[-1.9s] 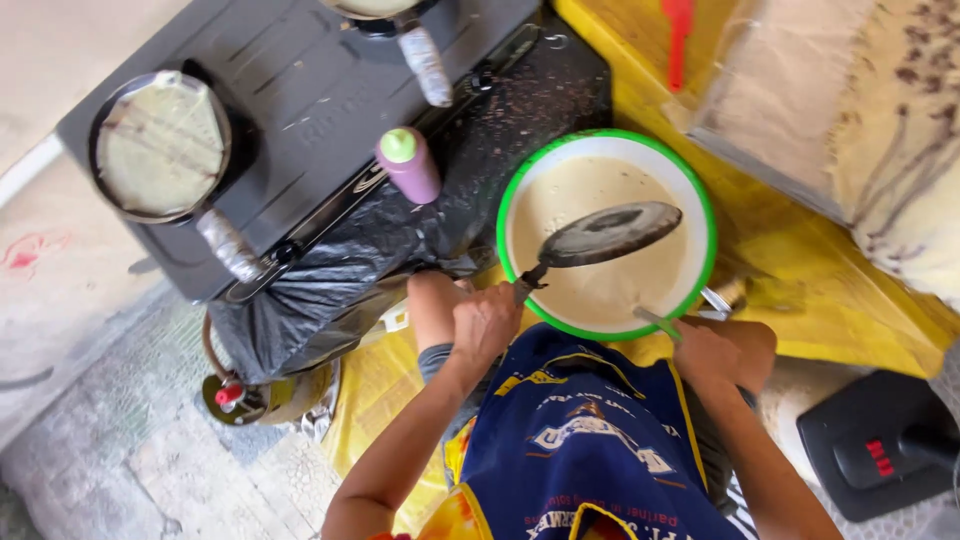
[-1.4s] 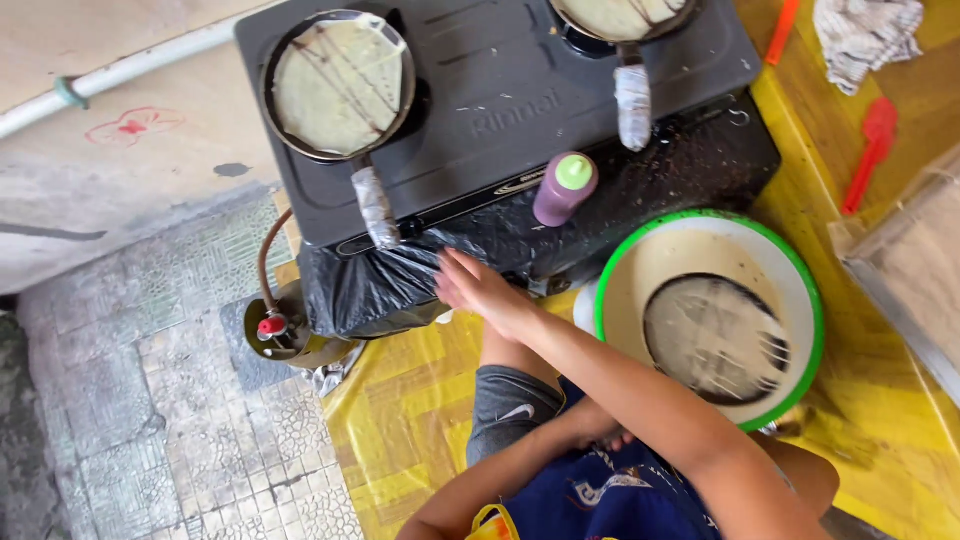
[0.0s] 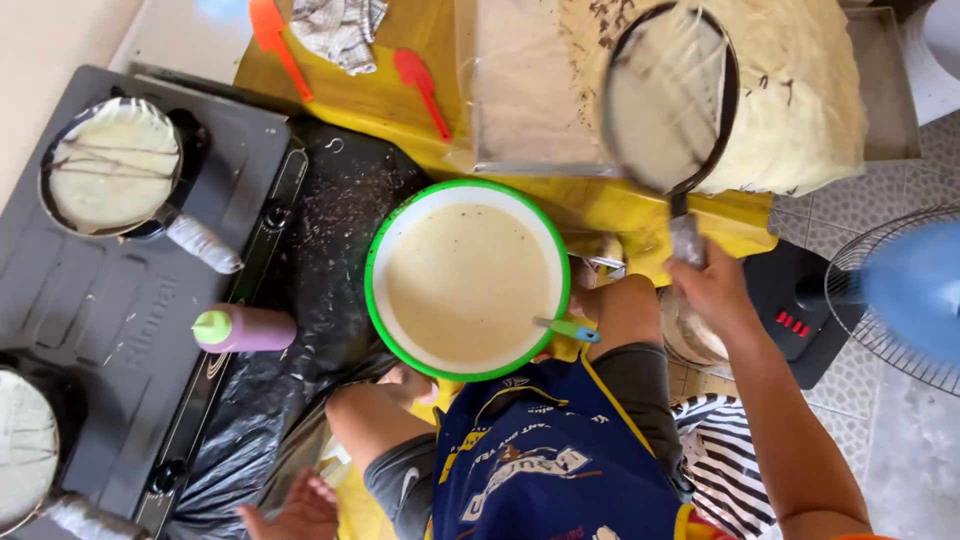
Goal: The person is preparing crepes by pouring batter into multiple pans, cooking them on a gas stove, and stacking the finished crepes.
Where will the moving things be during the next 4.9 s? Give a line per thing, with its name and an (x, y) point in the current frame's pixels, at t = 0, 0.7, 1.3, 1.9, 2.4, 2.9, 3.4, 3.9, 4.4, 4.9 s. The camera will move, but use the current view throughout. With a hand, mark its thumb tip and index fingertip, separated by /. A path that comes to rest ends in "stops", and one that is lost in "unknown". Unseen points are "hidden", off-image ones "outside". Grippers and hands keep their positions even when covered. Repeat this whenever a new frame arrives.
small black frying pan with wrapped handle: (669, 99) (602, 100) outside (381, 337) (470, 294) (186, 394) (195, 425) (420, 288) (420, 271) (402, 269)
ladle with green handle: (564, 327) (564, 327) (564, 327) (564, 327) (564, 327) (564, 327) (551, 306) (539, 285) (533, 284) (464, 270)
purple squeeze bottle with green cap: (246, 328) (246, 328) (246, 328) (454, 350) (541, 277) (330, 291) (284, 315) (246, 334) stops
left hand: (232, 512)/(310, 471) (502, 359)/(497, 334) outside (423, 434)/(429, 466) (481, 401)/(477, 419) (326, 481)/(329, 485) (335, 508)/(338, 510) (429, 390)/(415, 414) (418, 363)/(395, 393) (404, 356)/(408, 383)
right hand: (668, 266)/(673, 262) (620, 264)/(609, 249) (278, 372)/(279, 295) (451, 385)/(443, 330) (541, 305)/(545, 251) (330, 326)/(320, 266) (314, 356)/(306, 299) (577, 286)/(578, 287) (611, 286)/(606, 256) (577, 278)/(552, 257)

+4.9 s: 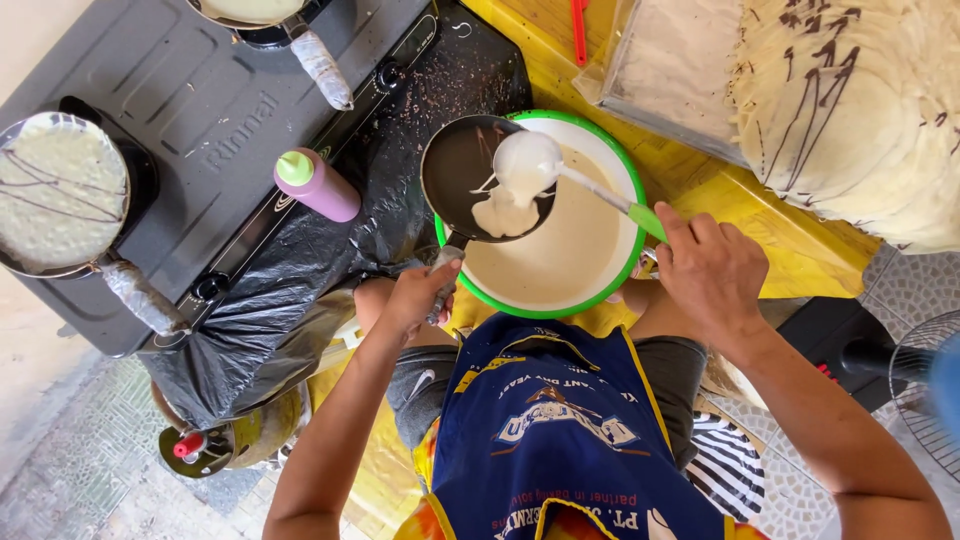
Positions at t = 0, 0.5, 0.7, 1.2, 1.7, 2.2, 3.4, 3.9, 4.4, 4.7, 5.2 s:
small black frying pan with wrapped handle: (487, 179) (476, 148) (505, 141) (536, 199) (557, 191) (554, 191) (524, 199) (498, 200) (464, 93) outside outside
small black frying pan with wrapped handle: (252, 10) (252, 10) (252, 10) (252, 10) (252, 10) (252, 10) (252, 10) outside outside outside outside
ladle with green handle: (588, 185) (584, 183) (575, 197) (584, 193) (638, 179) (650, 184) (603, 291) (612, 295) (619, 299) stops
thin crepe with chocolate zigzag: (252, 9) (252, 9) (252, 9) (252, 9) (252, 9) (252, 9) (252, 9) (252, 9) outside outside outside
left hand: (462, 262)/(454, 290) (484, 278)/(484, 294) (495, 260)/(500, 284) (497, 273)/(479, 295) (507, 298)/(498, 312) (498, 298)/(486, 310) (448, 272)/(439, 283) (467, 282)/(450, 288) (448, 216)/(452, 237) (328, 50)/(345, 76) (299, 66)/(367, 59)
right hand: (677, 243)/(662, 213) (679, 236)/(668, 208) (673, 254)/(659, 222) (644, 252)/(649, 217) (702, 257)/(707, 225) (720, 253)/(726, 224) (613, 309)/(624, 275) (320, 46)/(355, 58) outside (721, 83)/(679, 72) (863, 92)/(865, 82)

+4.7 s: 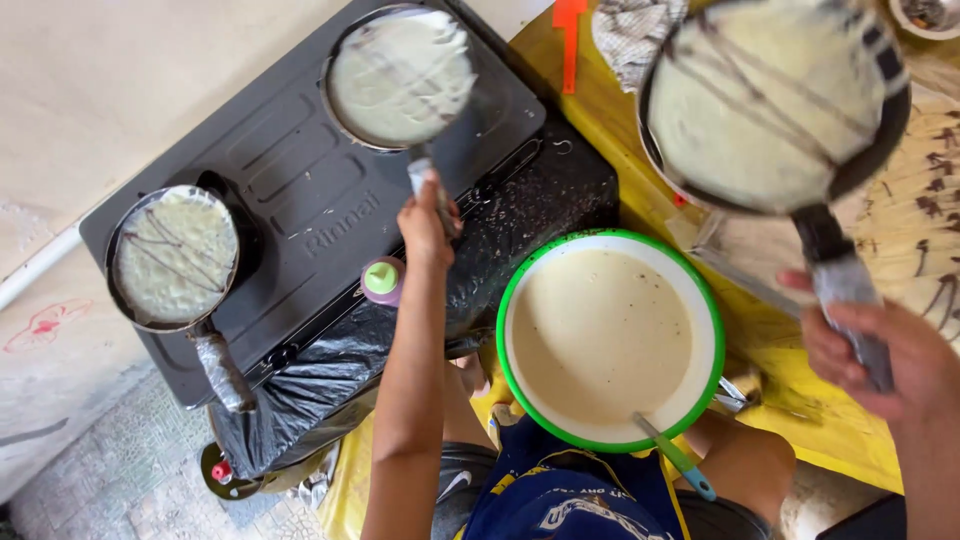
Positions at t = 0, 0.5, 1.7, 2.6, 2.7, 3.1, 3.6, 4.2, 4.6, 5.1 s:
small black frying pan with wrapped handle: (399, 78) (391, 101) stops
small black frying pan with wrapped handle: (771, 102) outside (690, 168) (653, 160) (664, 164) (643, 174) (166, 354) (459, 356) (580, 394) (341, 335)
purple squeeze bottle with green cap: (384, 280) (384, 280) (384, 280) (384, 280) (384, 280) (384, 280) (384, 280) (572, 400) (678, 470) (543, 345)
thin crepe with chocolate zigzag: (768, 99) outside outside outside outside (954, 146) (954, 146) hidden hidden hidden
left hand: (430, 175)/(440, 195) (402, 209)/(463, 191) (696, 346)/(678, 333) (638, 333)/(630, 340) (646, 338)/(636, 344) (621, 360)/(615, 363) (349, 486)/(338, 442) (479, 453)/(475, 472) (558, 477)/(551, 482) (425, 464)/(420, 475)
right hand: (832, 318)/(784, 285) outside (699, 316)/(667, 370) outside outside outside (407, 329)/(434, 240) (550, 429)/(568, 360) (657, 498)/(672, 429) (524, 375)/(557, 286)

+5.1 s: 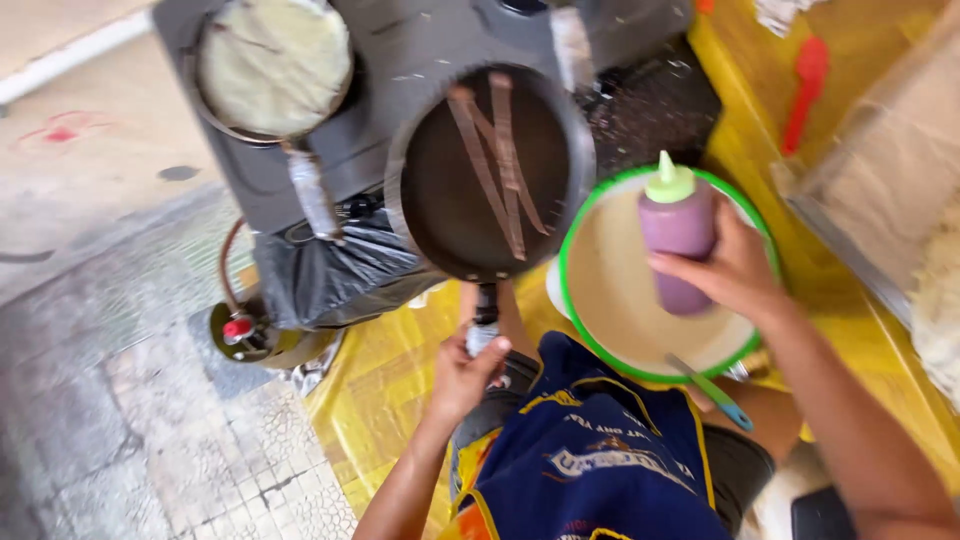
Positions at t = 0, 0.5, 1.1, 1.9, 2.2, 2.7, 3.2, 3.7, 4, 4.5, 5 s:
small black frying pan with wrapped handle: (489, 171) (501, 195) (652, 237) (682, 228) (676, 226) (735, 213) (760, 300) (799, 309) (724, 272) (726, 282) (686, 270)
ladle with green handle: (710, 391) (724, 365) (742, 330) (778, 287) (816, 258) (783, 304) (782, 301) (830, 294) (833, 319) (701, 371) (691, 374)
purple squeeze bottle with green cap: (678, 237) (592, 197) (507, 158) stops
left hand: (506, 340)/(496, 350) (505, 360)/(485, 367) (576, 321)/(545, 327) (600, 288)/(581, 308) (586, 293)/(581, 322) (639, 310)/(633, 334) (648, 347)/(620, 353) (647, 373)/(631, 386) (609, 341)/(589, 340) (564, 308)/(563, 323) (568, 319)/(560, 321)
right hand: (648, 264)/(697, 186) (534, 206)/(547, 169) (775, 363)/(775, 360) (844, 376)/(832, 333) (866, 347)/(864, 308) (857, 405)/(846, 363) (812, 389)/(828, 351) (862, 400)/(882, 361) (859, 409)/(879, 379) (720, 409)/(730, 396) (707, 398)/(709, 375)

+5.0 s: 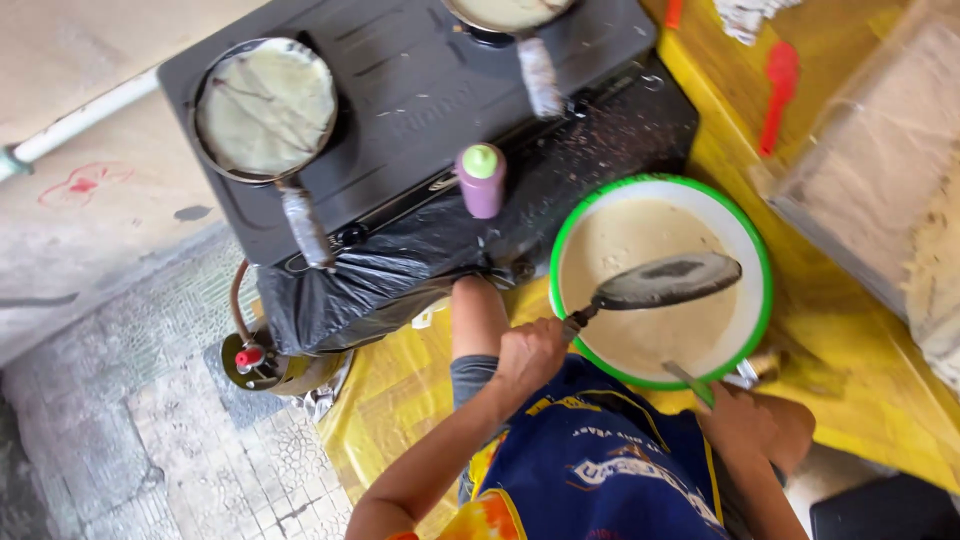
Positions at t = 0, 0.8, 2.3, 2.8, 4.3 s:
small black frying pan with wrapped handle: (266, 110) (259, 40) outside outside (573, 160)
small black frying pan with wrapped handle: (666, 280) (514, 117) hidden (259, 120) (259, 120)
ladle with green handle: (690, 382) hidden (700, 402) stops
left hand: (560, 333)/(552, 336) (475, 280)/(470, 300) unknown
right hand: (706, 406)/(709, 383) (339, 172)/(331, 171) outside outside outside

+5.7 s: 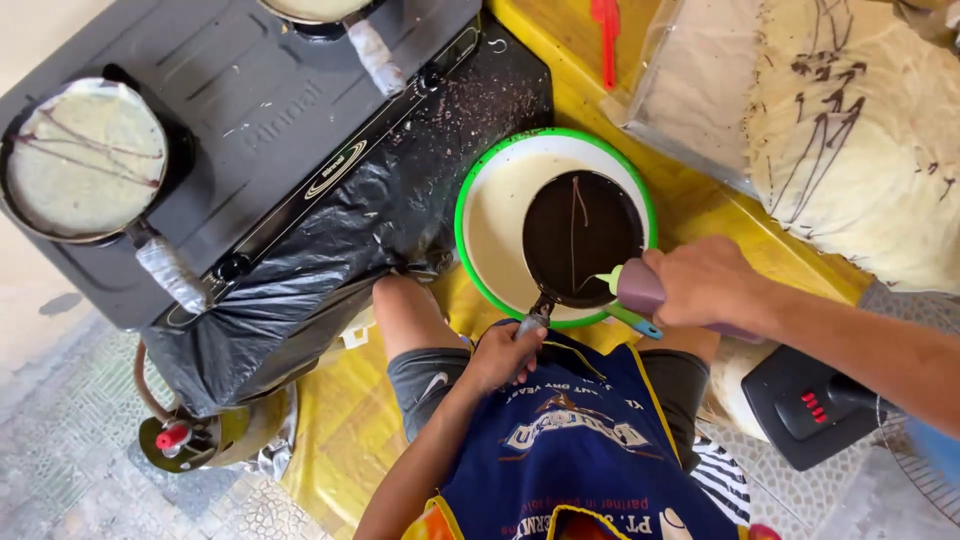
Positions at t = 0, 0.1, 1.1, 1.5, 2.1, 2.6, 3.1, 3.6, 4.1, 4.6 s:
small black frying pan with wrapped handle: (582, 239) (582, 230) (332, 207) (519, 199) (535, 199) (520, 182) (524, 164) (574, 226) (600, 210) (560, 206)
ladle with green handle: (633, 320) (633, 320) (623, 300) (619, 294) (669, 257) (637, 200) (632, 211) (629, 215) (677, 210) (647, 271)
purple squeeze bottle with green cap: (663, 295) (676, 229) (433, 189) (356, 176) stops
left hand: (543, 331)/(537, 350) (542, 329)/(535, 348) (399, 354)/(399, 357) (493, 302)/(479, 327) (492, 280)/(466, 297) (488, 262)/(487, 289) (520, 282)/(529, 300) (533, 280)/(521, 305) (539, 302)/(532, 320) (498, 286)/(466, 295)
right hand: (662, 321)/(653, 267) (672, 283)/(682, 239) (435, 240)/(441, 186) (631, 319)/(641, 306) (745, 301)/(739, 275) (709, 261)/(709, 235) (716, 272)/(715, 249) (684, 279)/(691, 251) (731, 287)/(744, 255) (688, 311)/(689, 296)

